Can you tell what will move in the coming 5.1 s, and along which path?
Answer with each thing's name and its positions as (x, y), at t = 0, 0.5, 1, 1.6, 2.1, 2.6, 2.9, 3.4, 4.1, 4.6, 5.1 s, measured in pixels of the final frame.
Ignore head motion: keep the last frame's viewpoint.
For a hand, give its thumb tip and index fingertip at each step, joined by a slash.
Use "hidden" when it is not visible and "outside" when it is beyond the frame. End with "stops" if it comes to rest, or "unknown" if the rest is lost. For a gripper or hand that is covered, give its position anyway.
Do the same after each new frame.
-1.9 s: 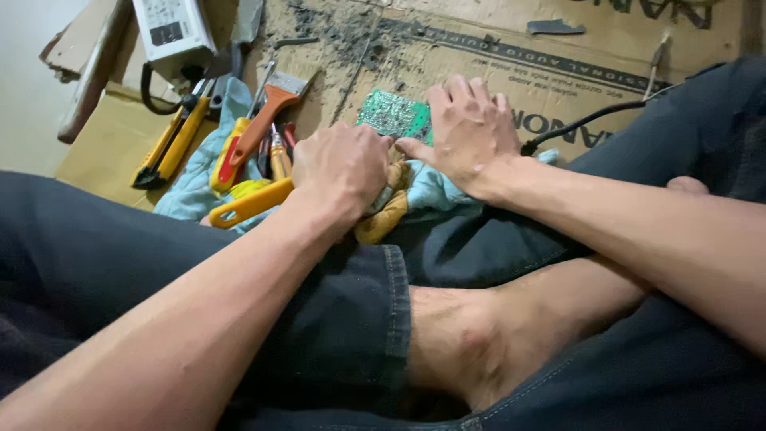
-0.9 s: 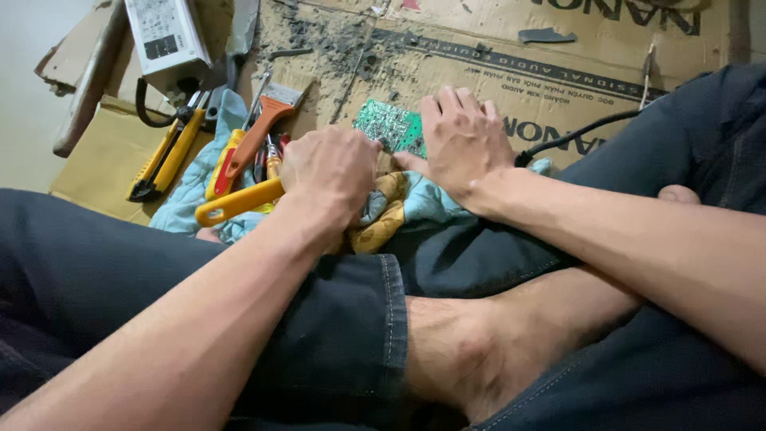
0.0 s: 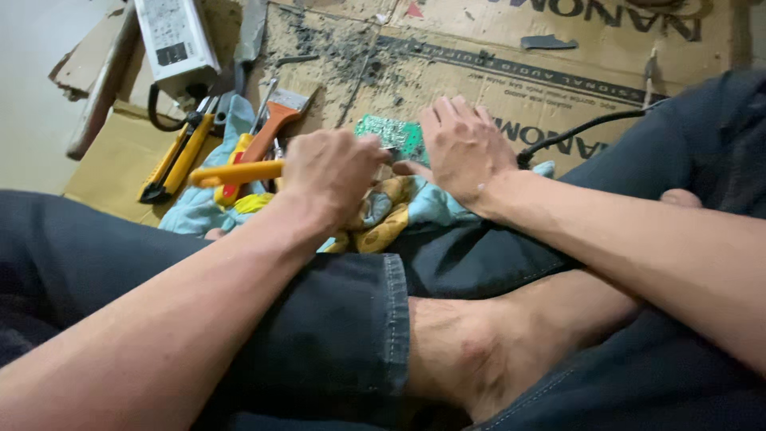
green circuit board with grey potting: (405, 139) (405, 141) (404, 137) (388, 127) (411, 130) (416, 126) (416, 130) (427, 128) (427, 123) stops
yellow-handled knife: (266, 170) (272, 205) (274, 195) (264, 194) (295, 177) (307, 211) stops
wooden-handled flat screwdriver: (279, 153) (279, 153) (279, 153) hidden hidden (269, 117) (291, 104) (397, 150) hidden hidden hidden
left hand: (368, 156)/(362, 167) (384, 155)/(357, 174) (384, 151)/(360, 174) (370, 123)/(347, 153) (287, 150)/(262, 124) (288, 150)/(261, 144) (297, 118)/(293, 114) (389, 167)/(396, 165) (411, 167)/(408, 166) (408, 161)/(408, 161) (405, 154)/(418, 147)
right hand: (408, 170)/(430, 129) (393, 168)/(431, 130) (399, 169)/(430, 128) (396, 159)/(396, 136) (393, 155)/(424, 91) (404, 164)/(450, 127) (407, 168)/(446, 128) (410, 164)/(459, 126) (431, 164)/(457, 129) (415, 156)/(462, 122) (411, 157)/(462, 125)

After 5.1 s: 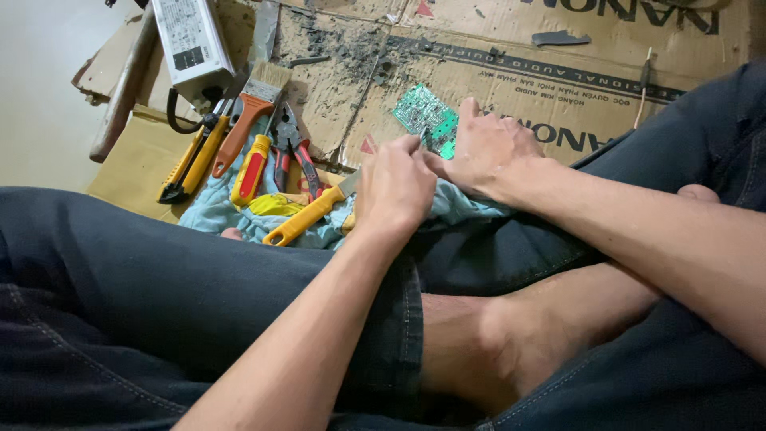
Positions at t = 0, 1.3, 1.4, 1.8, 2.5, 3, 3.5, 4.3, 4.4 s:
green circuit board with grey potting: (437, 122) (440, 144) (437, 144) (436, 145) (436, 148) (439, 149) (435, 144) (437, 135) (437, 136)
left hand: (416, 154)/(428, 147) (393, 189)/(409, 173) (396, 197)/(406, 203) (395, 197)/(405, 196) (402, 188)/(406, 179) (394, 177)/(398, 158) (408, 179)/(416, 167) (414, 170)/(421, 160) (412, 169)/(413, 158)
right hand: (421, 158)/(472, 125) (429, 168)/(430, 121) (429, 168)/(423, 124) (430, 167)/(425, 126) (424, 169)/(431, 129) (424, 171)/(429, 131) (421, 165)/(430, 127) (421, 162)/(439, 125) (421, 161)/(439, 126)

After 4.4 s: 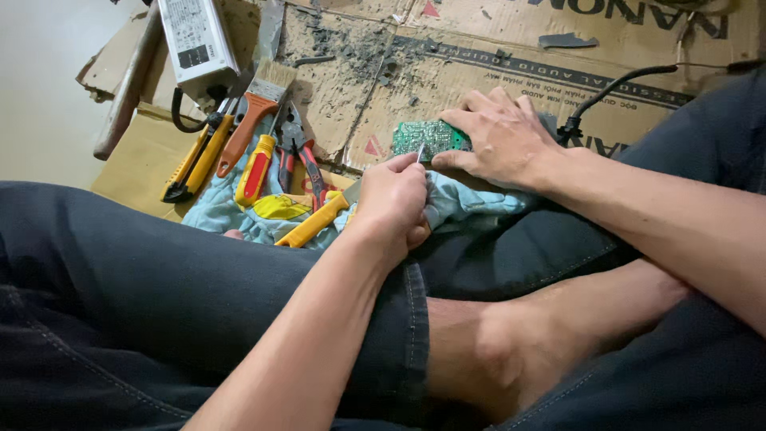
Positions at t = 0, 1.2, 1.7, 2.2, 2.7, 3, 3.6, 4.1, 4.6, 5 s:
wooden-handled flat screwdriver: (419, 158) (423, 153) (422, 158) (408, 160) (418, 170) (419, 177) (422, 160) (424, 146) (371, 113) (407, 152)
left hand: (417, 170)/(417, 159) (418, 170)/(426, 156) (407, 175)/(417, 168) (404, 196)/(412, 172) (408, 192)/(425, 182) (417, 191)/(425, 182) (418, 178)/(428, 166) (413, 177)/(421, 165) (371, 137)/(372, 124) (403, 169)/(411, 157)
right hand: (426, 163)/(445, 127) (427, 164)/(445, 124) (426, 164)/(445, 121) (428, 164)/(442, 121) (435, 164)/(439, 121) (430, 165)/(444, 121) (430, 155)/(450, 117) (427, 155)/(449, 118) (431, 152)/(450, 119) (422, 140)/(450, 117)

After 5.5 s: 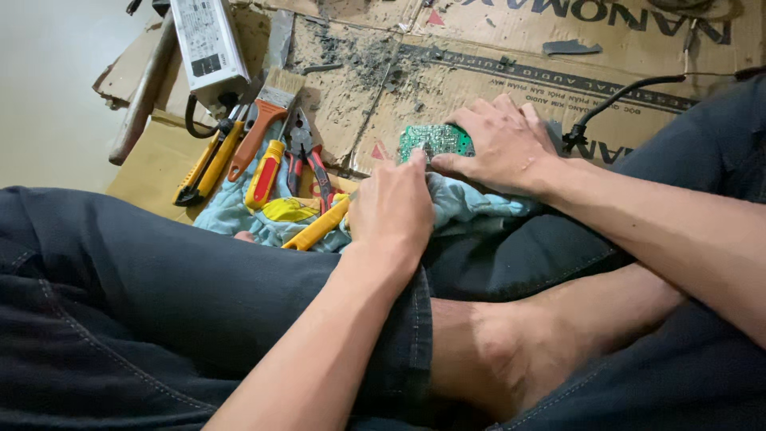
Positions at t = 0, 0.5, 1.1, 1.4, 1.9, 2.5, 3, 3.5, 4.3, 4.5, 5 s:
green circuit board with grey potting: (446, 141) (446, 140) (473, 131) (479, 132) (466, 127) (472, 113) (435, 150) (434, 140) (433, 139) (430, 146) (434, 141)
wooden-handled flat screwdriver: (423, 151) (361, 125) (299, 98) (327, 187) stops
orange-handled paintbrush: (266, 117) (266, 117) (266, 117) (285, 104) (420, 72) (429, 77) (381, 93) (346, 91) (358, 104) (379, 102) (314, 75)
left hand: (411, 181)/(418, 158) (361, 165)/(371, 161) (343, 166)/(338, 171) (286, 137)/(263, 127) (409, 100)/(399, 85) (368, 4)/(371, 36) (411, 72)/(409, 99) (374, 73)/(368, 93) (383, 107)/(378, 95) (423, 100)/(412, 106) (341, 68)/(338, 73)
right hand: (427, 159)/(449, 129) (426, 159)/(448, 125) (490, 171)/(510, 122) (484, 172)/(518, 134) (478, 163)/(496, 121) (477, 156)/(508, 123) (445, 182)/(466, 141) (443, 177)/(466, 108) (452, 175)/(465, 131) (447, 179)/(469, 139) (448, 176)/(467, 130)

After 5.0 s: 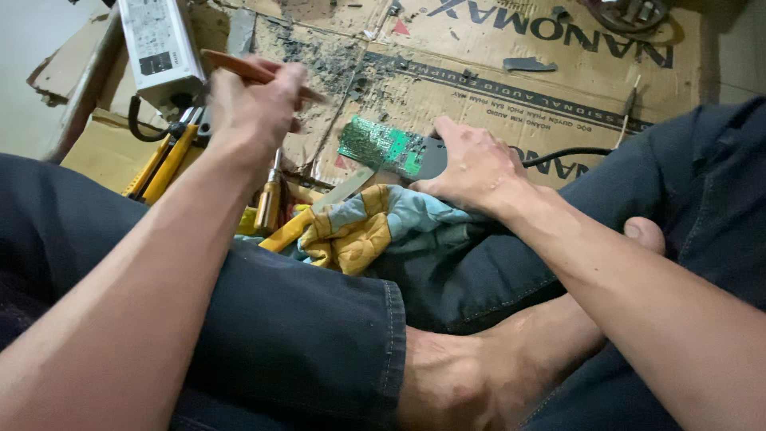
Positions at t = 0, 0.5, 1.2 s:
green circuit board with grey potting: (399, 150) (396, 151) (410, 131)
wooden-handled flat screwdriver: (272, 186) (272, 186) (277, 153)
orange-handled paintbrush: (270, 78) (329, 110) (296, 123)
left hand: (299, 72)/(298, 77) (351, 117)/(353, 108) (330, 199)/(322, 211)
right hand: (412, 186)/(431, 140) (414, 186)/(429, 140) (414, 163)/(441, 121)

